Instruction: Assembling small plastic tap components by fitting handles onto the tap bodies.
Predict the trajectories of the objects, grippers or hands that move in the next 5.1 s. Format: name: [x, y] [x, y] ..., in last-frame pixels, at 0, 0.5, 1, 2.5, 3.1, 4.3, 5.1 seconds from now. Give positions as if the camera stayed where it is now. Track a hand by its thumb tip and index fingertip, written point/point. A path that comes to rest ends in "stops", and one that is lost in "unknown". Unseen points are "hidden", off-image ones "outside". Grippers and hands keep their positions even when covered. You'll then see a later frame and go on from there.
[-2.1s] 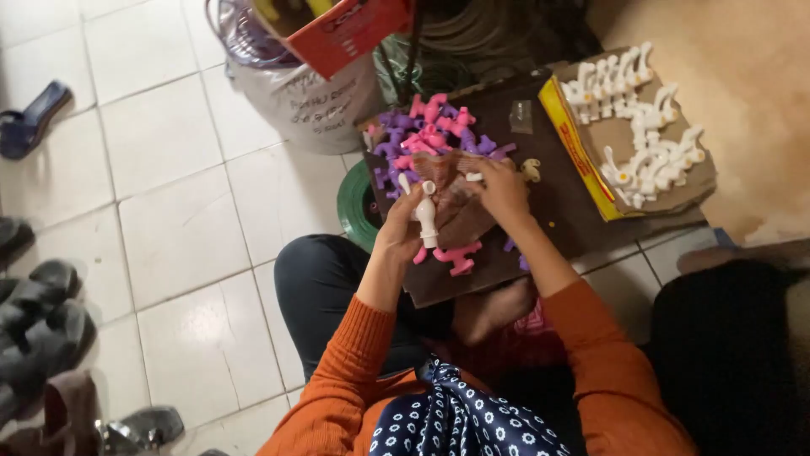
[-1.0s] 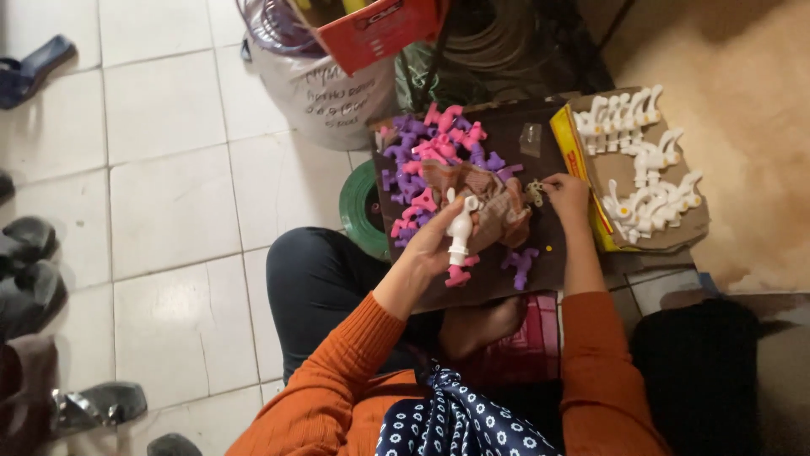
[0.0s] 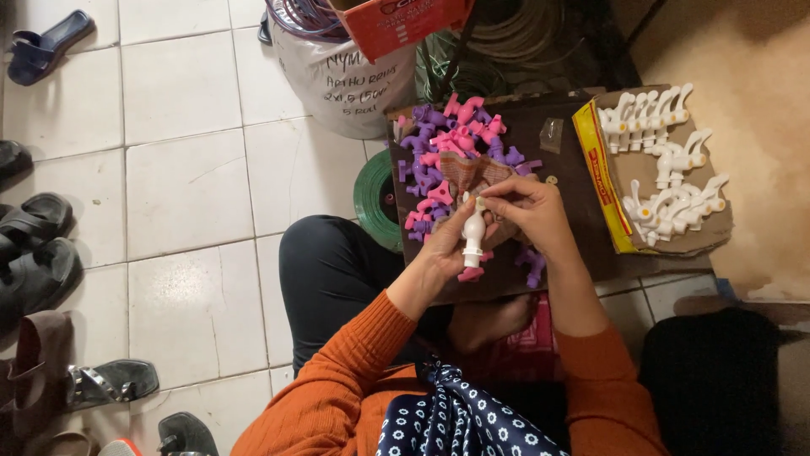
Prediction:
white plastic tap body with lever: [473, 232] [470, 227] [462, 218] [472, 224] [477, 222] [482, 213] [470, 207]
white plastic tap spout: [494, 196] [494, 196] [493, 196] [476, 196] [484, 194] [496, 191] [502, 191]
small cream washer: [480, 201] [476, 198] [467, 190] hidden hidden hidden hidden
left hand: [473, 195]/[482, 207] [467, 193]/[477, 202] [458, 186]/[470, 192] [465, 188]/[477, 198] [471, 189]/[481, 192] [478, 203]/[465, 190] [490, 214]/[474, 191]
right hand: [477, 204]/[481, 191] [496, 184]/[494, 172] [496, 208]/[498, 188] [472, 201]/[471, 189] [475, 206]/[469, 183] [491, 179]/[489, 161] [490, 175]/[495, 180]

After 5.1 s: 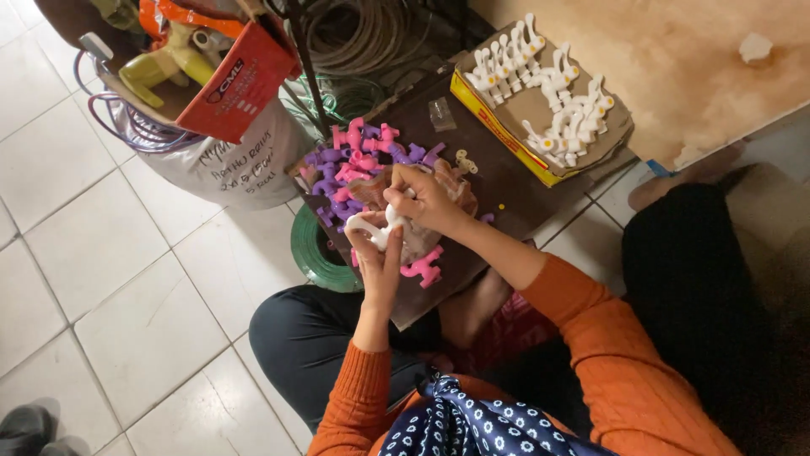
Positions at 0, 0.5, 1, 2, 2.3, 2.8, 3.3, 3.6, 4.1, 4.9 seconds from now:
white plastic tap body with lever: [380, 231] [366, 219] [416, 140] [503, 103] [497, 104] [501, 114] stops
white plastic tap body with lever: hidden hidden hidden hidden hidden [566, 81] [533, 94] [380, 199] [399, 238] [404, 244]
white plastic tap spout: [400, 203] [373, 216] [435, 119] hidden hidden hidden hidden hidden hidden hidden
white plastic tap spout: hidden hidden hidden hidden hidden hidden hidden [384, 177] [397, 214] hidden
left hand: [400, 228]/[374, 216] [386, 217]/[333, 207] [409, 222]/[389, 192] [437, 239]/[434, 209] [437, 239]/[434, 211] [437, 233]/[435, 208] [441, 214]/[425, 186] [380, 197]/[370, 181] [396, 221]/[392, 218] [396, 218]/[398, 215]
right hand: [383, 193]/[391, 194] [355, 247]/[367, 212] [430, 160]/[435, 130] [508, 116]/[511, 108] [498, 117]/[503, 114] [551, 92]/[569, 73] [523, 95]/[533, 77] [396, 223]/[391, 215] [386, 197]/[404, 207] [388, 199]/[410, 212]

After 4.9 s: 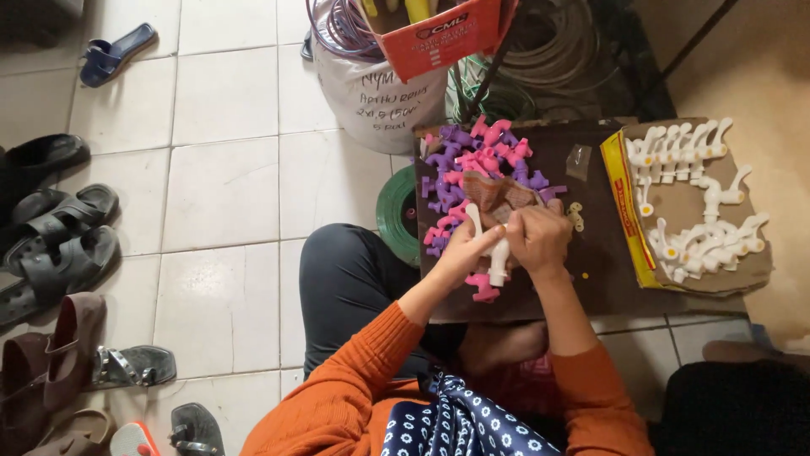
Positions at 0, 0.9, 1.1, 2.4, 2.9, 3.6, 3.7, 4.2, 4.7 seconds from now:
white plastic tap body with lever: [497, 256] [488, 242] [483, 241] [483, 244] [484, 250] stops
small cream washer: hidden hidden hidden [578, 215] [553, 206] [495, 226] [495, 225] [493, 223] hidden
left hand: [506, 229]/[506, 228] [497, 220]/[494, 215] [494, 219]/[489, 217] [494, 217]/[490, 221] [495, 223]/[493, 226] stops
right hand: [511, 210]/[519, 232] [499, 229]/[505, 211] [490, 230]/[498, 203] [581, 210]/[585, 207] [558, 208]/[563, 198] [491, 224]/[494, 215] [492, 224]/[494, 215] [513, 227]/[516, 215] [505, 223]/[502, 223]

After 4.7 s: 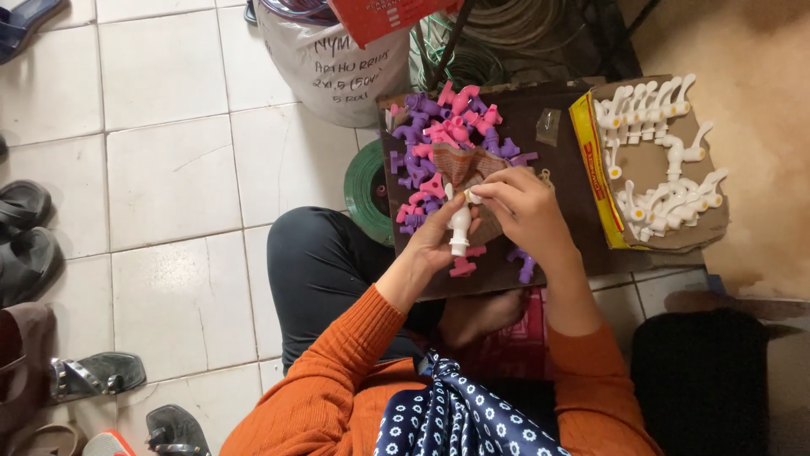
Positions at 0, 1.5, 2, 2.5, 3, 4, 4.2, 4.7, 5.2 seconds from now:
white plastic tap body with lever: [459, 224] [468, 221] [465, 220] [476, 227] [462, 203] [626, 164] [624, 158] [621, 152] [621, 152]
white plastic tap body with lever: [678, 156] [678, 156] [678, 156] [678, 156] [678, 156] [678, 156] [678, 156] [676, 145] [653, 132]
white plastic tap spout: [476, 195] [484, 195] [480, 193] [499, 199] [477, 179] hidden hidden hidden hidden
left hand: [465, 193]/[468, 200] [468, 192]/[469, 193] [468, 187]/[472, 195] [467, 199]/[468, 196] [454, 191]/[424, 173] [463, 176]/[480, 164] [463, 174]/[478, 163] [463, 169]/[472, 160] [491, 196]/[490, 171]
right hand: [480, 196]/[477, 196] [469, 206]/[468, 185] [467, 202]/[472, 184] [485, 191]/[493, 188] [472, 186]/[496, 156] [619, 154]/[627, 146] [608, 155]/[616, 149] [683, 153]/[693, 146] [637, 135]/[660, 123]

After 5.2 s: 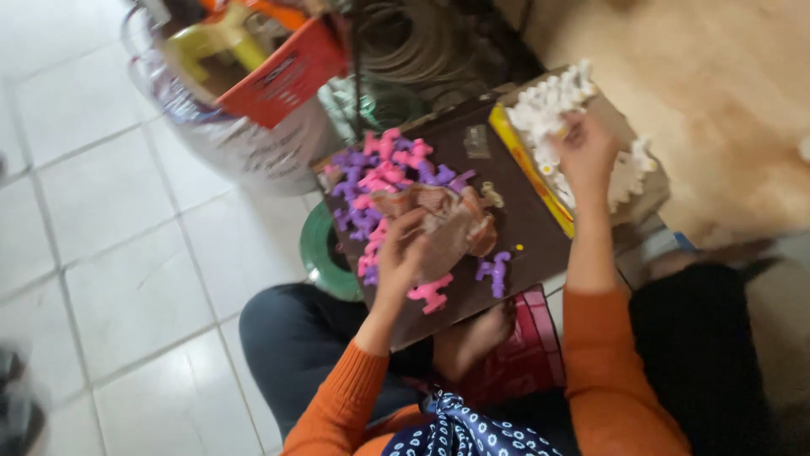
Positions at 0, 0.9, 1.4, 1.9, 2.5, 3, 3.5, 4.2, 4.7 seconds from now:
white plastic tap body with lever: [563, 130] [416, 267] [398, 268] [401, 270] [390, 268] [387, 260] [395, 261] [402, 270] [410, 271]
white plastic tap spout: hidden hidden [403, 238] [407, 250] [403, 240] [431, 219] [431, 219] [431, 219] hidden
small cream washer: hidden hidden hidden hidden hidden hidden hidden [493, 195] [408, 248]
left hand: [427, 238]/[421, 215] [408, 240]/[410, 238] [399, 245]/[391, 233] [399, 241]/[397, 232] [394, 245]/[387, 240] [384, 237]/[383, 238] [392, 238]/[392, 239] [403, 245]/[401, 241] [409, 244]/[413, 238]
right hand: [550, 137]/[565, 122] [410, 231]/[421, 235] [403, 249]/[408, 239] [393, 262]/[386, 251] [395, 253]/[397, 233] [435, 208]/[440, 189] [493, 201]/[489, 190] [498, 193]/[500, 190] [410, 245]/[409, 234]

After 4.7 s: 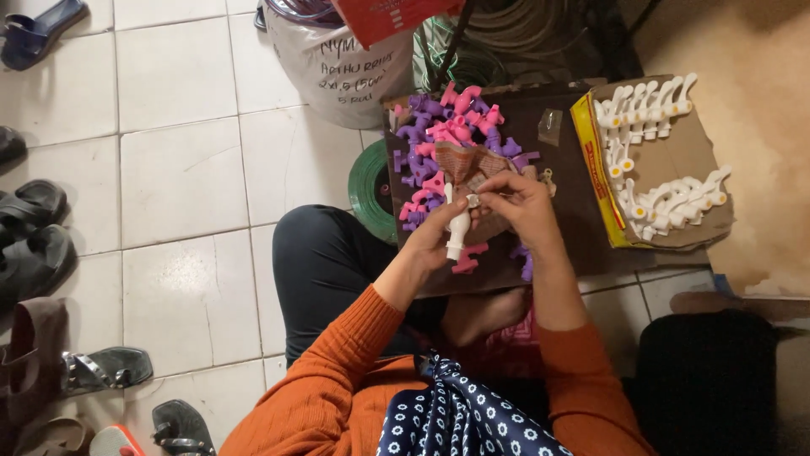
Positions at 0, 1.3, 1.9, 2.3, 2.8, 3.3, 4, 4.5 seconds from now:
white plastic tap spout: hidden [495, 179] [472, 200] [470, 200] [476, 199] [477, 201] [473, 204] [484, 203]
right hand: [476, 198]/[479, 187] [494, 186]/[497, 173] [472, 202]/[472, 196] [467, 210]/[466, 193] [467, 205]/[472, 193] [469, 205]/[472, 193] [457, 204]/[462, 195] [461, 201]/[474, 190]

